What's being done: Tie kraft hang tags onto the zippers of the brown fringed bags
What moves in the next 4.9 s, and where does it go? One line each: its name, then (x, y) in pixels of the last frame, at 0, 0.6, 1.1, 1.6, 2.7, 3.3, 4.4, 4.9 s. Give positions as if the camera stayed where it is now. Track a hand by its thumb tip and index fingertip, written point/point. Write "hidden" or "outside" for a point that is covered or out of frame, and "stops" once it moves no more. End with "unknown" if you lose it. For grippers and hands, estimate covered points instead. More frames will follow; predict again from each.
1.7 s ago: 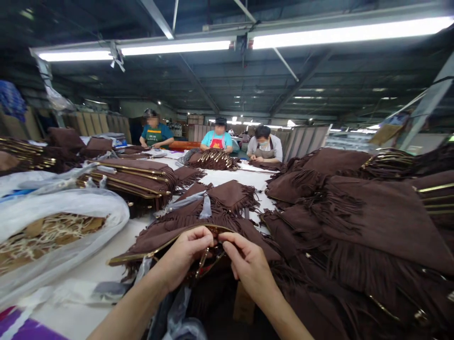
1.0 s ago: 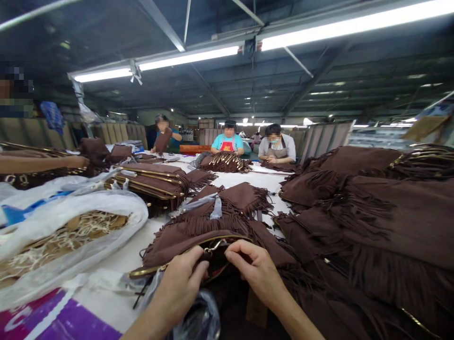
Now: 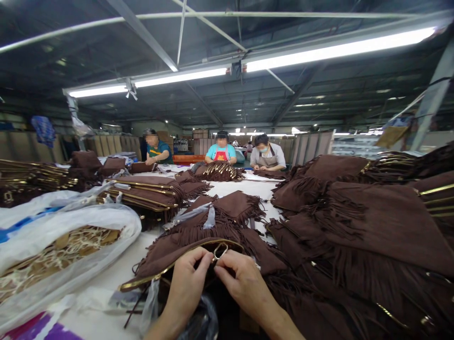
brown fringed bag: (195, 249) (193, 251) (190, 255) (189, 256) (193, 256) (187, 255) stops
kraft hang tag: (248, 323) (225, 284) (235, 293) hidden (256, 308) (249, 314) stops
left hand: (210, 254)/(213, 267) (218, 251)/(218, 266) (220, 259)/(222, 272) (232, 275)/(231, 295) (226, 268)/(222, 284) (218, 263)/(217, 281) (216, 270)/(216, 289) (216, 269)/(215, 289)
right hand: (220, 268)/(220, 280) (232, 256)/(225, 240) (241, 264)/(229, 246) (242, 267)/(232, 257) (241, 258)/(241, 262) (224, 253)/(225, 259) (221, 268)/(216, 276) (222, 268)/(214, 279)

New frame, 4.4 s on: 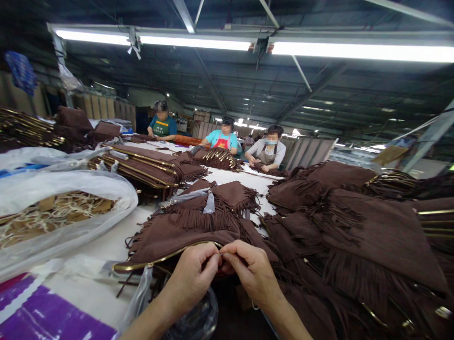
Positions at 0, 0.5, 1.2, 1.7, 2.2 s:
brown fringed bag: (190, 240) (191, 239) (189, 240) (189, 243) (176, 247)
coiled plastic-wrapped strap: (199, 316) (199, 316) (182, 313) (176, 310) hidden
left hand: (219, 255)/(217, 273) (218, 254)/(216, 272) (179, 244)/(189, 244) (175, 249)/(185, 253) (186, 251)/(192, 260)
right hand: (224, 253)/(218, 260) (225, 254)/(214, 262) (188, 319)/(190, 330) (192, 318)/(182, 310) unknown

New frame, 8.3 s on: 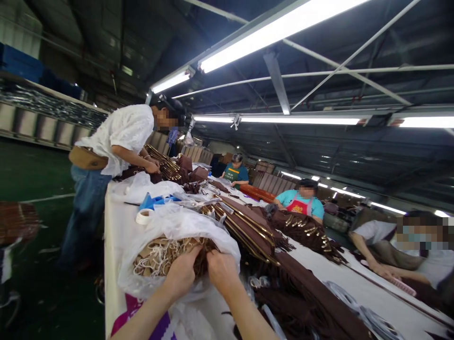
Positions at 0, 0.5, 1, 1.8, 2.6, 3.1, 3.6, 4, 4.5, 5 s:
white plastic bag of tags: (174, 253) (213, 270) stops
kraft hang tag: hidden (297, 289) outside hidden hidden hidden hidden hidden hidden hidden
left hand: (189, 264)/(204, 247) (228, 276)/(239, 275) unknown
right hand: (212, 261)/(206, 262) (301, 283)/(290, 290) unknown

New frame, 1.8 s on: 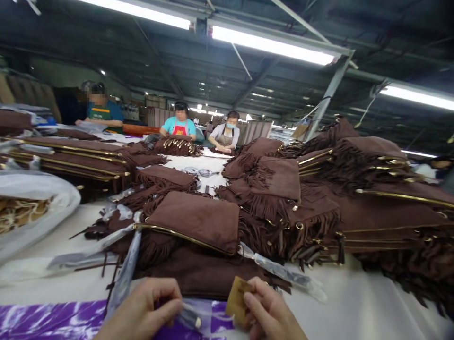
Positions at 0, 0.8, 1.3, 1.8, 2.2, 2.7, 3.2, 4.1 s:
kraft hang tag: (239, 300) (270, 308) (292, 313) hidden hidden hidden hidden hidden
brown fringed bag: (195, 222) (195, 222) (195, 222) (198, 233) (195, 239) stops
left hand: (181, 303)/(172, 322) (223, 273)/(228, 280) (232, 309)/(236, 317) (217, 291)/(204, 300) (185, 316)/(190, 311) (186, 313)/(178, 320) (187, 314)/(183, 313) (173, 284)/(174, 298)
right hand: (244, 287)/(242, 297) (268, 271)/(271, 284) (270, 272)/(274, 287) outside (206, 313)/(204, 328) (198, 322)/outside (197, 320)/outside (204, 309)/(195, 307)

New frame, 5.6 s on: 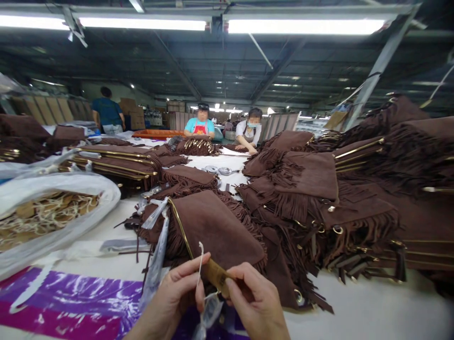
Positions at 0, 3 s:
left hand: (203, 273)/(211, 257) (100, 174)/(105, 183)
right hand: (225, 278)/(224, 288) (126, 173)/(124, 175)

